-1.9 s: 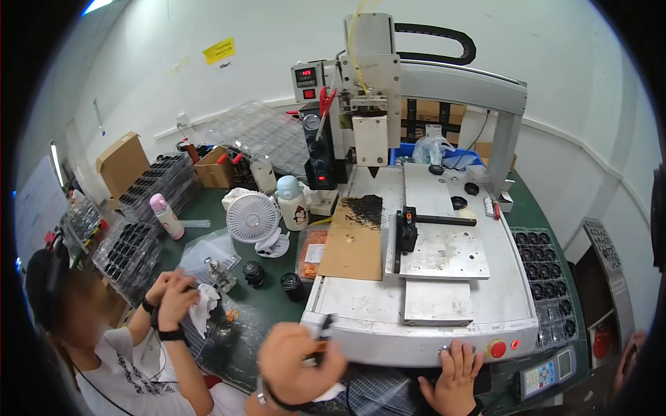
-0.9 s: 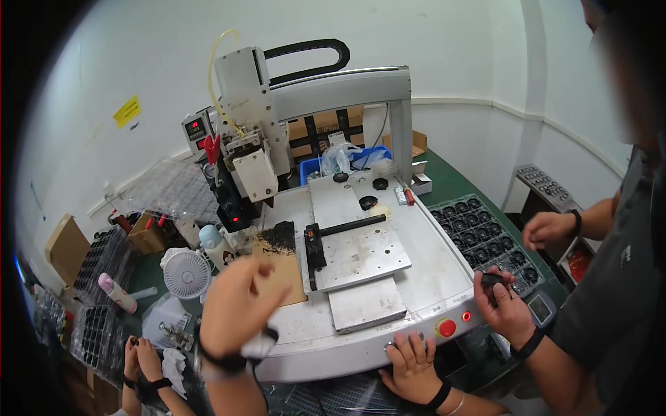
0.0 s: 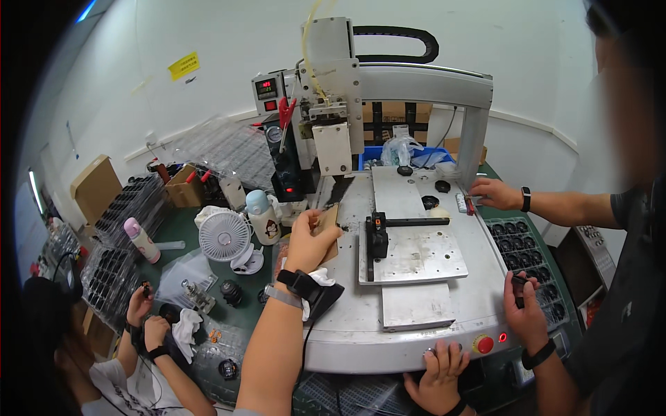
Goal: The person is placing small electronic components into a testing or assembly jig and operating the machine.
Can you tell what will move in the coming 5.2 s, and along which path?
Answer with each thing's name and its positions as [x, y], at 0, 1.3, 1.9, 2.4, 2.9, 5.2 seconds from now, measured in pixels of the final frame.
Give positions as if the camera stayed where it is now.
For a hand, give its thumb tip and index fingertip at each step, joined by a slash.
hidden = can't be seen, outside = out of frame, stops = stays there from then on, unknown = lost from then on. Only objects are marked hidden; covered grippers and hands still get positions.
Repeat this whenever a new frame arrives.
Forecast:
brown cardboard sheet with black glue stains: [330, 213] [336, 237] stops
left hand: [333, 230]/[318, 212] [350, 257]/[336, 244] stops
right hand: [409, 377]/[427, 354] [405, 380]/[418, 353] [401, 380]/[412, 354] stops

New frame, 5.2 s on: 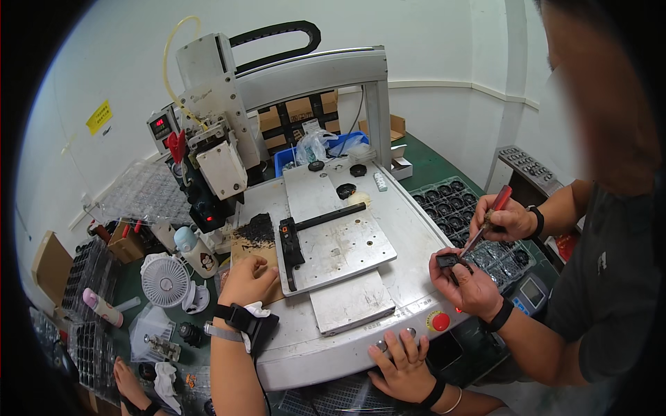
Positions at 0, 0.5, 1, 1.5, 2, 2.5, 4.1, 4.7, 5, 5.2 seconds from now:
small black rectangular watch casing: [448, 261] [448, 261] [431, 284] [403, 322] [364, 366] [352, 375] [268, 199] [260, 203] stops
left hand: [275, 271]/[262, 264] [275, 270]/[263, 264] [277, 270]/[265, 265] [271, 269]/[255, 256] [364, 356]/[393, 319] [342, 387]/[380, 300] [392, 380]/[402, 349] [403, 388]/[406, 355] stops
right hand: [373, 377]/[371, 351] [388, 378]/[383, 353] [438, 303]/[442, 272] [437, 278]/[434, 274] [369, 367]/[344, 379] [355, 396]/[347, 333] [267, 206]/[267, 195] [265, 211]/[260, 200] stops

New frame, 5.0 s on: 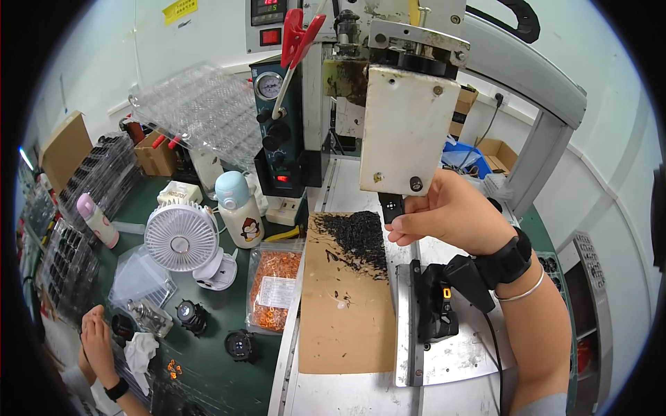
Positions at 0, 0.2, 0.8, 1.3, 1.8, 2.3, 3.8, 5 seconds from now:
small black rectangular watch casing: [392, 207] [392, 208] [392, 208] [392, 208] [393, 208] [392, 209] [389, 223] [399, 212]
right hand: [398, 225]/[392, 204] [397, 226]/[394, 211] [399, 227]/[391, 203] [398, 226]/[391, 205] [399, 227]/[390, 203] [399, 227]/[390, 203] [406, 228]/[402, 230] [417, 210]/[409, 203]

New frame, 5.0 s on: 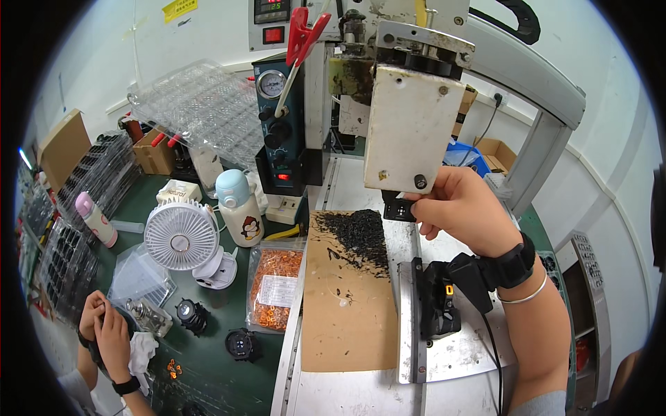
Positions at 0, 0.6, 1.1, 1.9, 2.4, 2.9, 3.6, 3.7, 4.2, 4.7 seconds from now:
small black rectangular watch casing: [400, 210] [395, 209] [399, 210] [399, 210] [399, 211] [405, 220] [414, 210] [413, 208] [399, 208] [395, 206]
right hand: [417, 209]/[410, 201] [415, 208]/[407, 201] [415, 208]/[408, 201] [416, 208]/[408, 202] [417, 209]/[409, 204] [414, 213]/[411, 215] [414, 210]/[401, 194] [414, 206]/[402, 188] [402, 206]/[394, 183] [398, 209]/[392, 178]

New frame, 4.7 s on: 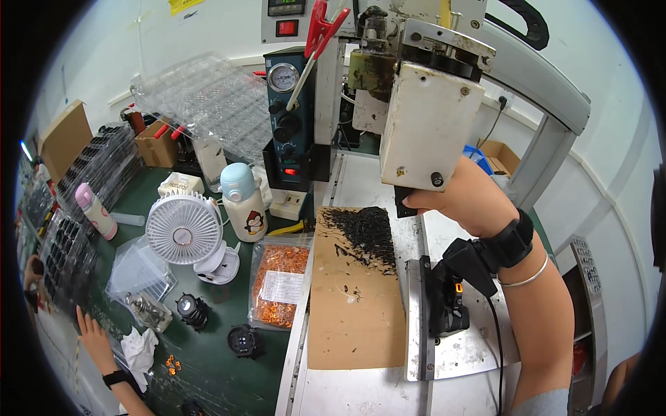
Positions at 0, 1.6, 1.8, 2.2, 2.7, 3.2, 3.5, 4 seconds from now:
right hand: [409, 206]/[403, 176] [408, 210]/[399, 175] [407, 210]/[398, 177] [409, 205]/[398, 180] [409, 203]/[398, 195] [408, 200]/[402, 191] stops

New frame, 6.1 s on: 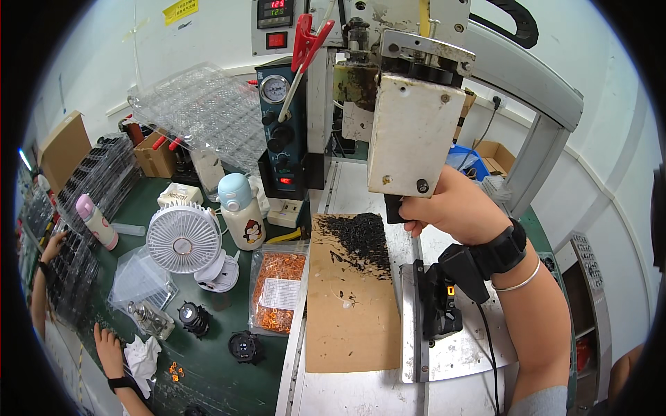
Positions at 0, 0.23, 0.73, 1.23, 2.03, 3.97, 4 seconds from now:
small black rectangular watch casing: [395, 211] [396, 213] [481, 215] [557, 384] hidden hidden hidden
brown cardboard sheet with black glue stains: [352, 293] [352, 293] [352, 293] [352, 293] [352, 293] [352, 253] [350, 252]
left hand: outside outside outside outside outside [363, 303]/[341, 288] [364, 303]/[339, 286]
right hand: [401, 205]/[390, 201] [400, 204]/[394, 207] [487, 217]/[476, 213] [578, 377]/[561, 377] unknown

